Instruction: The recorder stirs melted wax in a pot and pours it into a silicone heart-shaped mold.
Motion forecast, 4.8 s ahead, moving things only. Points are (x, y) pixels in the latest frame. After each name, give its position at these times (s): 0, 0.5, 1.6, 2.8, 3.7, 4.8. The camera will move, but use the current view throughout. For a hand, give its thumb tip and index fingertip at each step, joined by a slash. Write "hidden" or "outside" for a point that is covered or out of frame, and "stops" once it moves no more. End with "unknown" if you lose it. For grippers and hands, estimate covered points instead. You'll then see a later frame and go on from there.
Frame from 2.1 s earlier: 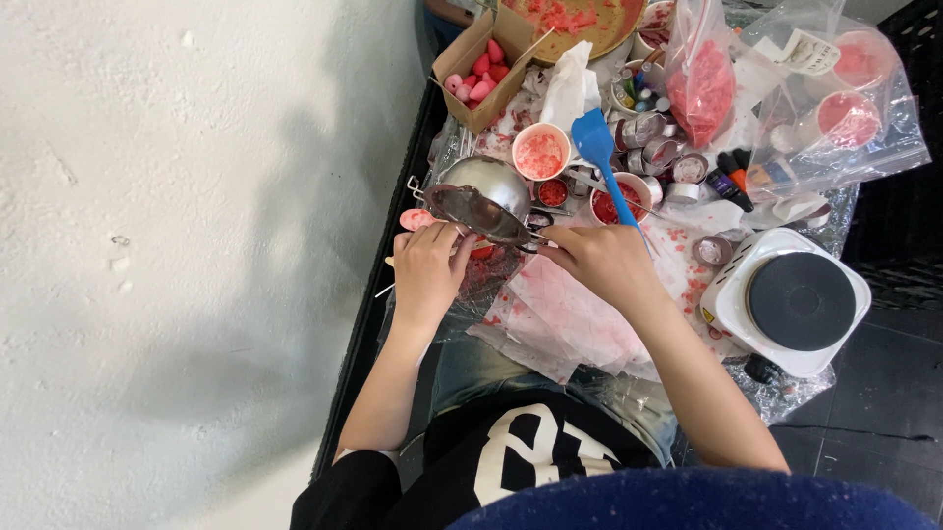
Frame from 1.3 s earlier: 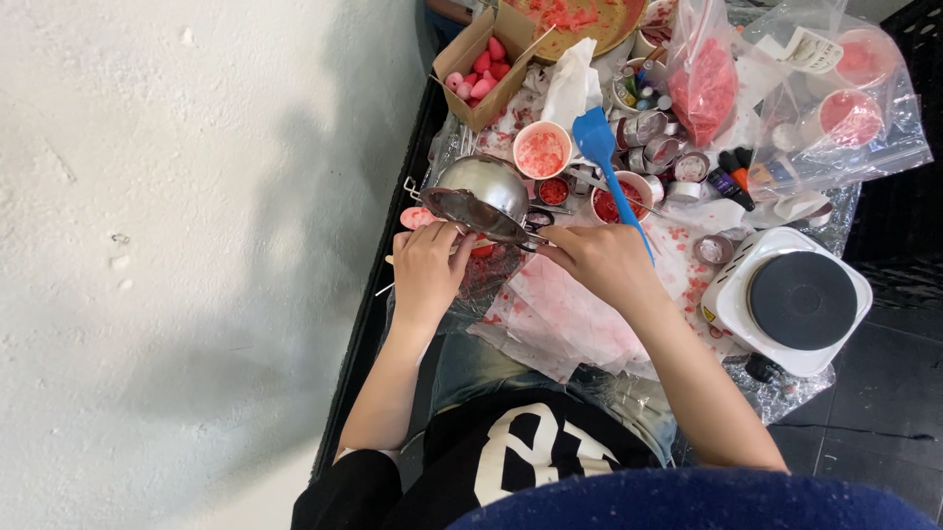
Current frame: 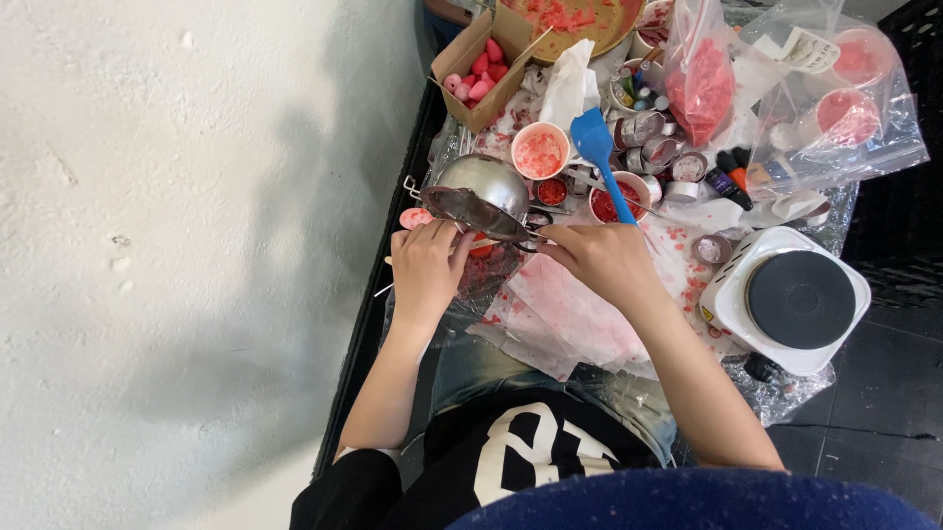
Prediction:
stainless steel melting pot with wire handle: (480, 197) (493, 190) (537, 184) (562, 201) (462, 154) (416, 177)
left hand: (469, 232)/(459, 226) (477, 232)/(466, 226) (452, 289)/(440, 274) (438, 298)/(421, 252) (440, 297)/(423, 261) (417, 284)/(414, 279)
right hand: (542, 252)/(549, 236) (551, 249)/(560, 227) (580, 257)/(590, 237) (599, 275)/(610, 256) (531, 212)/(553, 204) (498, 205)/(534, 186)

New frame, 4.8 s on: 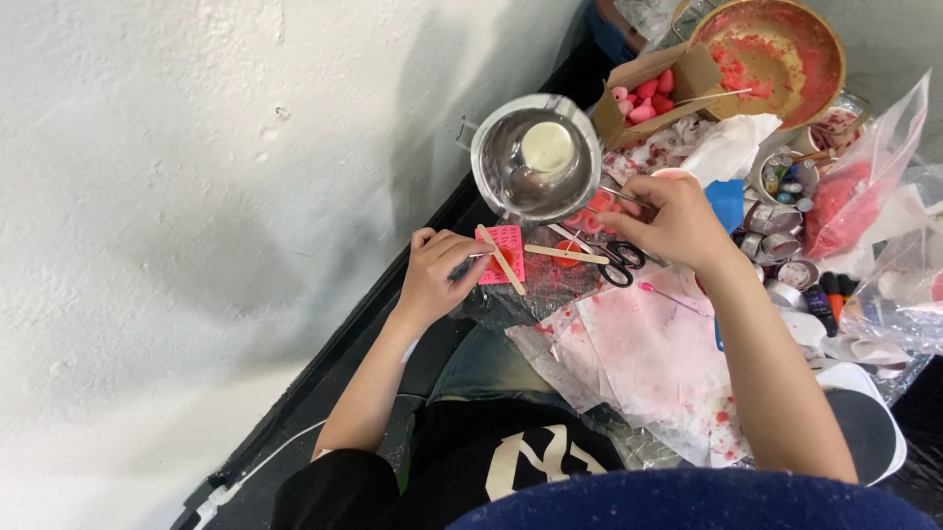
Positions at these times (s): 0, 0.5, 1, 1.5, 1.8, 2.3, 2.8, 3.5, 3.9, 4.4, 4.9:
stainless steel melting pot with wire handle: (536, 159) (544, 173) (537, 192) (534, 206) (530, 208) (524, 215) stops
left hand: (489, 258)/(489, 252) (489, 250)/(489, 246) (489, 249)/(488, 247) (490, 250)/(491, 247) (495, 248)/(494, 246) stops
right hand: (601, 220)/(644, 218) (582, 265)/(617, 275) (578, 270)/(609, 280) (573, 279)/(598, 282) (570, 283)/(592, 283) (565, 289)/(586, 292) (562, 293)/(586, 298) stops

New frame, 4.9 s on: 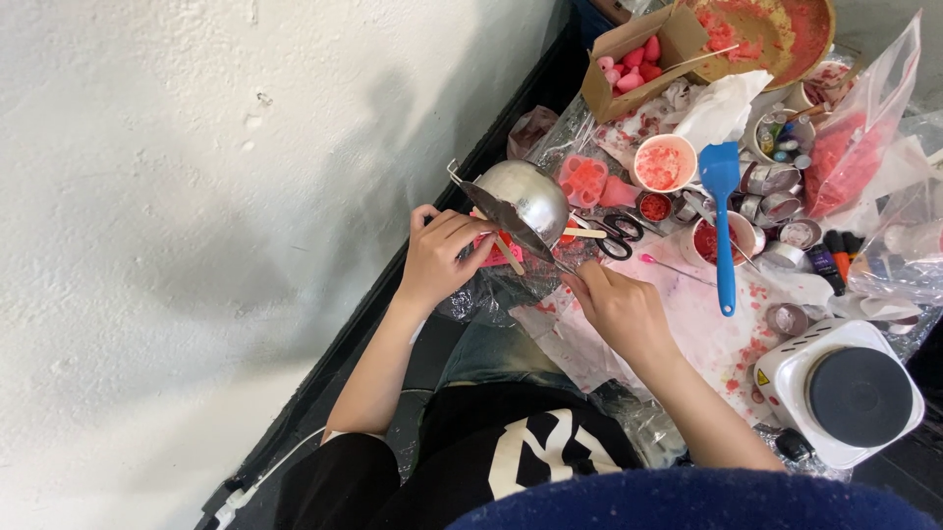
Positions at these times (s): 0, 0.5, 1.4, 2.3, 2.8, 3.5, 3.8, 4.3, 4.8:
stainless steel melting pot with wire handle: (517, 206) (524, 202) (529, 197) (592, 152) (645, 157) (620, 198) (607, 200) (594, 203) (589, 204)
left hand: (494, 233)/(492, 233) (493, 233)/(491, 232) (494, 234)/(493, 232) (500, 236)/(496, 230) (492, 240)/(487, 228) (504, 284)/(484, 281) (523, 283)/(509, 279) (531, 276)/(518, 272) (534, 273)/(521, 268)
right hand: (564, 281)/(589, 285) (570, 278)/(595, 278) (575, 275)/(601, 274) (616, 247)/(646, 259) (656, 250)/(682, 271) (640, 278)/(665, 291) (633, 278)/(657, 289) stops

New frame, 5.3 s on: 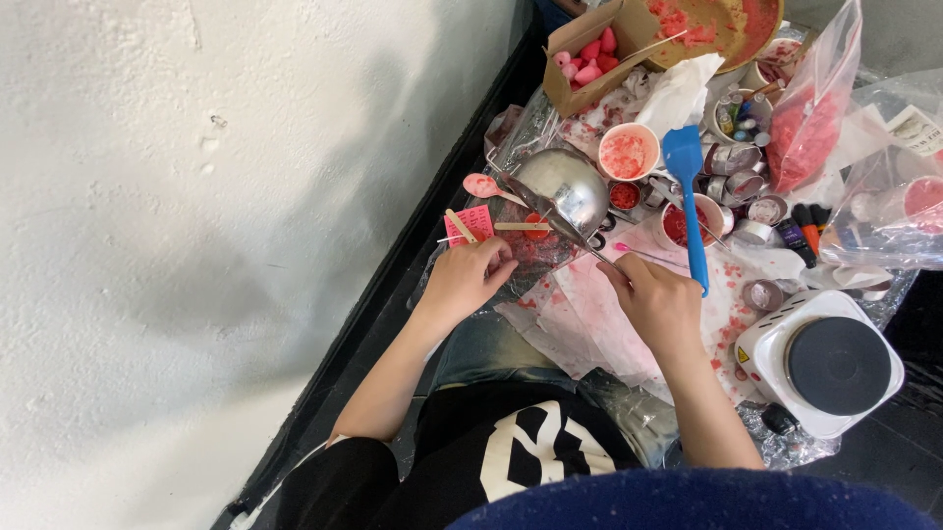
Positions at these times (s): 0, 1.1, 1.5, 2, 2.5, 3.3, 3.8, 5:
stainless steel melting pot with wire handle: (558, 196) (566, 192) (572, 193) (588, 196) (665, 269) (641, 302) stops
left hand: (514, 265)/(502, 261) (519, 262)/(508, 256) (512, 267)/(503, 260) (518, 276)/(508, 270) (523, 300)/(515, 291) (538, 231)/(535, 215) (517, 267)/(508, 228) (458, 245)/(454, 231)
right hand: (600, 266)/(625, 275) (606, 265)/(630, 273) (609, 265)/(635, 275) (617, 269)/(645, 284) (677, 357)/(703, 380) (654, 384)/(684, 392) (656, 363)/(700, 337) (638, 342)/(646, 335)

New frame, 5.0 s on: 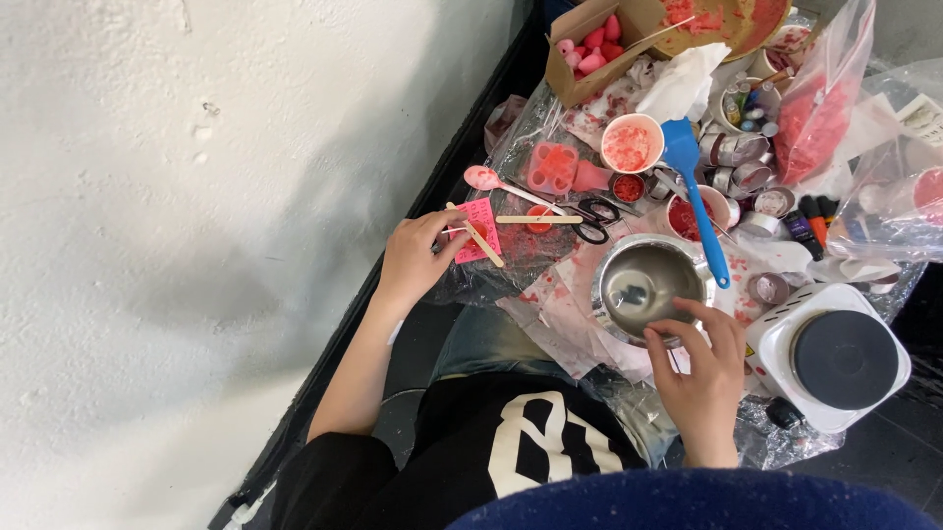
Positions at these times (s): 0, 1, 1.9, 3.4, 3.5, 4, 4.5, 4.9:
left hand: (467, 236)/(463, 222) (458, 224)/(462, 209) (463, 222)/(466, 210) (511, 237)/(504, 223) (491, 230)/(474, 226) (493, 219)/(487, 207) (472, 221)/(464, 211) (471, 225)/(463, 217)
right hand: (651, 333)/(659, 326) (639, 333)/(646, 326) (638, 333)/(645, 326) (652, 334)/(662, 329) (652, 334)/(661, 328) (651, 333)/(660, 327) (589, 332)/(596, 326) (489, 300)/(501, 288)

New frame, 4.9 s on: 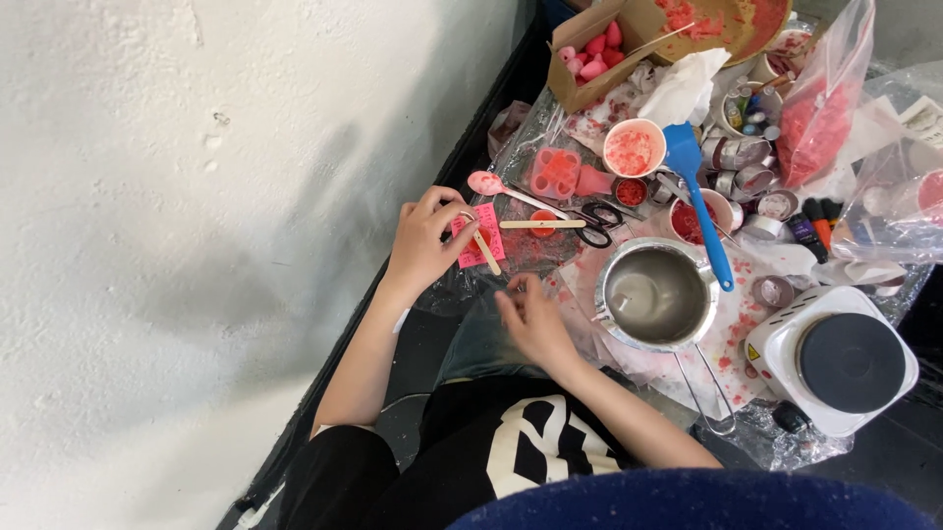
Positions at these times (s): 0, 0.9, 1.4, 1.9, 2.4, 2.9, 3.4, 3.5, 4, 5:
wooden wick-holder stick: (482, 244) (479, 239) (470, 222) (468, 211) (474, 202) (492, 213) (499, 213) (501, 214) (588, 140) (576, 151)
left hand: (476, 227)/(469, 220) (479, 230)/(472, 221) (477, 232)/(468, 209) (480, 244)/(471, 223) (477, 233)/(470, 224) (476, 235)/(470, 225) (482, 236)/(470, 217) (481, 235)/(471, 215) (492, 249)/(484, 239) (531, 264)/(519, 264)
right hand: (496, 302)/(507, 290) (496, 269)/(488, 275) (494, 264)/(487, 270) (497, 256)/(487, 261) (504, 252)/(493, 259) (512, 254)/(504, 260) (518, 258)/(508, 261) (524, 259)/(514, 264) (612, 176)/(606, 188) (557, 233)/(561, 214)

